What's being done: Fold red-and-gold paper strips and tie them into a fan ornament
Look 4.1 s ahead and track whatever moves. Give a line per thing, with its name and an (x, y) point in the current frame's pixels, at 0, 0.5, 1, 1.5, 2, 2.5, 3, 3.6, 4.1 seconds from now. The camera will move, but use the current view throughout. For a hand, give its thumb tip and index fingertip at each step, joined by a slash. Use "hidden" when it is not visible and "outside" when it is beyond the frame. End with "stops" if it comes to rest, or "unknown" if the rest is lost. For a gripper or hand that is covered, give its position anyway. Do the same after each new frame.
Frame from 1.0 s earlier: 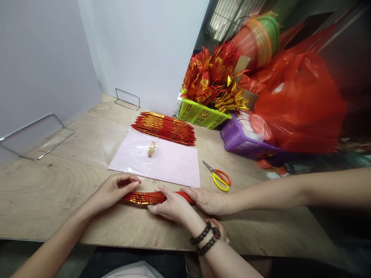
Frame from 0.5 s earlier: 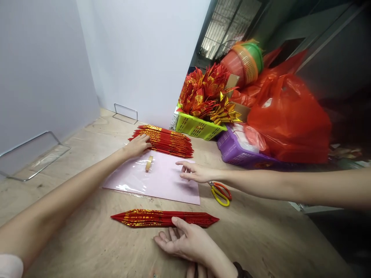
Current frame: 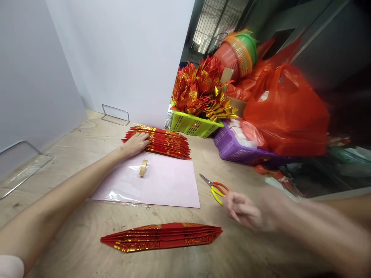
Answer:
bundle of folded red-and-gold paper strips: hidden (154, 150) (152, 195) (153, 194) (155, 198) (153, 193) (152, 195) stops
left hand: (149, 145)/(147, 147) (148, 141)/(147, 146) (140, 188)/(138, 196) (144, 199)/(144, 198) (140, 194)/(142, 197) (128, 202)/(129, 195) (130, 198)/(134, 184) (129, 196)/(129, 193) (133, 199)/(136, 191)
right hand: (201, 212)/(195, 208) (175, 150)/(170, 149) (164, 155)/(161, 155) (166, 149)/(163, 151) (173, 192)/(171, 197) (178, 192)/(176, 196) (167, 195)/(168, 200) (161, 198)/(164, 202) (161, 152)/(160, 154)

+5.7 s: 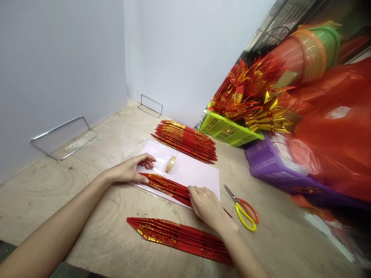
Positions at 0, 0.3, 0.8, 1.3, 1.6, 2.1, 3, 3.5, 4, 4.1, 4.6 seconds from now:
bundle of folded red-and-gold paper strips: (175, 190) (176, 192) (179, 196) (179, 197) (179, 198) (177, 199) (175, 191) stops
left hand: (150, 181)/(155, 164) (158, 192)/(164, 183) (158, 184)/(163, 186) (160, 189)/(165, 184) (162, 194)/(162, 194) (161, 194)/(162, 193) (162, 188)/(162, 184) (162, 187)/(161, 185) (162, 189)/(164, 182) (162, 188)/(164, 183) (160, 187)/(162, 185)
right hand: (197, 194)/(191, 199) (193, 197)/(187, 201) (206, 204)/(203, 207) (210, 208)/(199, 207) (198, 208)/(196, 211) (191, 200)/(191, 200) (187, 194)/(185, 199) (191, 197)/(188, 200) stops

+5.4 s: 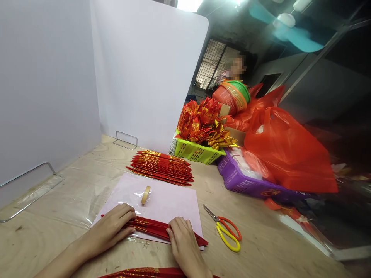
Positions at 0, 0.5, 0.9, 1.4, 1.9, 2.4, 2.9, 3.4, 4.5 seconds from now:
bundle of folded red-and-gold paper strips: (152, 227) (151, 227) (152, 226) (152, 225) (148, 223) (146, 219) (146, 222) (145, 223) (150, 223)
left hand: (134, 226)/(136, 222) (134, 227)/(137, 220) (134, 224)/(133, 222) (132, 226)/(135, 214) (126, 221)/(131, 207) (128, 218)/(132, 207) (129, 221)/(134, 210) (128, 225)/(135, 208) (130, 220)/(137, 213)
right hand: (172, 228)/(168, 235) (172, 228)/(168, 234) (170, 229)/(164, 232) (173, 228)/(164, 228) (170, 226)/(158, 220) (155, 219)/(148, 214) (157, 220)/(149, 211) (155, 220)/(148, 214) (162, 225)/(154, 222)

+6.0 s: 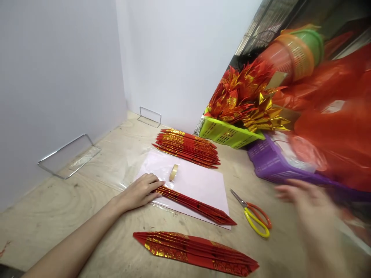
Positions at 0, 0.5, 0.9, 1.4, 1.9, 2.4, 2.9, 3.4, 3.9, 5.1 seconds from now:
bundle of folded red-and-gold paper strips: (184, 201) (176, 197) (175, 195) (174, 195) (176, 195) (182, 198) (181, 199) (181, 198) (179, 198) (179, 194)
single folded red-and-gold paper strip: hidden hidden hidden hidden hidden hidden (181, 155) (181, 179) (184, 188) (184, 184)
left hand: (160, 193)/(166, 185) (159, 194)/(163, 184) (160, 191)/(162, 181) (158, 191)/(162, 180) (158, 192)/(164, 181) (158, 192)/(164, 184) (157, 191)/(162, 183) (156, 192)/(163, 184) (157, 193)/(158, 191) unknown
right hand: (263, 186)/(260, 186) (187, 201)/(179, 198) (189, 200)/(179, 191) (181, 200)/(172, 195) (181, 194)/(174, 196) (191, 171)/(187, 171) (183, 155)/(186, 153) (204, 186)/(200, 190) (196, 194)/(194, 197) (208, 191)/(205, 186)

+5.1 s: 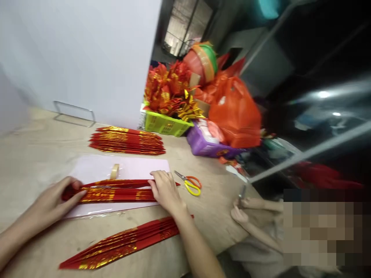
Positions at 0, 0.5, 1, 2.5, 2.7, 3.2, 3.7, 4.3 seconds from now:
bundle of folded red-and-gold paper strips: (119, 195) (113, 206) (101, 227) stops
single folded red-and-gold paper strip: (125, 184) (131, 186) (139, 189) stops
smartphone: (242, 193) (250, 200) (158, 230) outside outside outside (37, 222) (40, 216)
right hand: (152, 181)/(150, 178) (248, 197)/(251, 197) (167, 214)/(169, 202) (56, 247)/(49, 233) (46, 247)/(60, 207) outside/(67, 186) (69, 205)/(82, 173) (70, 210)/(65, 182)

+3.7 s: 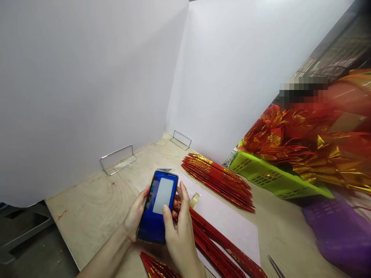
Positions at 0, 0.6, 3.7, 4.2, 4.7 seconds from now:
smartphone: (158, 207) (160, 204) (164, 196) (167, 202) (190, 224)
left hand: (155, 186)/(174, 191) (154, 190)/(171, 192) (164, 200)/(172, 192) (171, 209)/(173, 194) (181, 203)/(199, 211)
right hand: (169, 205)/(181, 184) (167, 209)/(172, 185) unknown

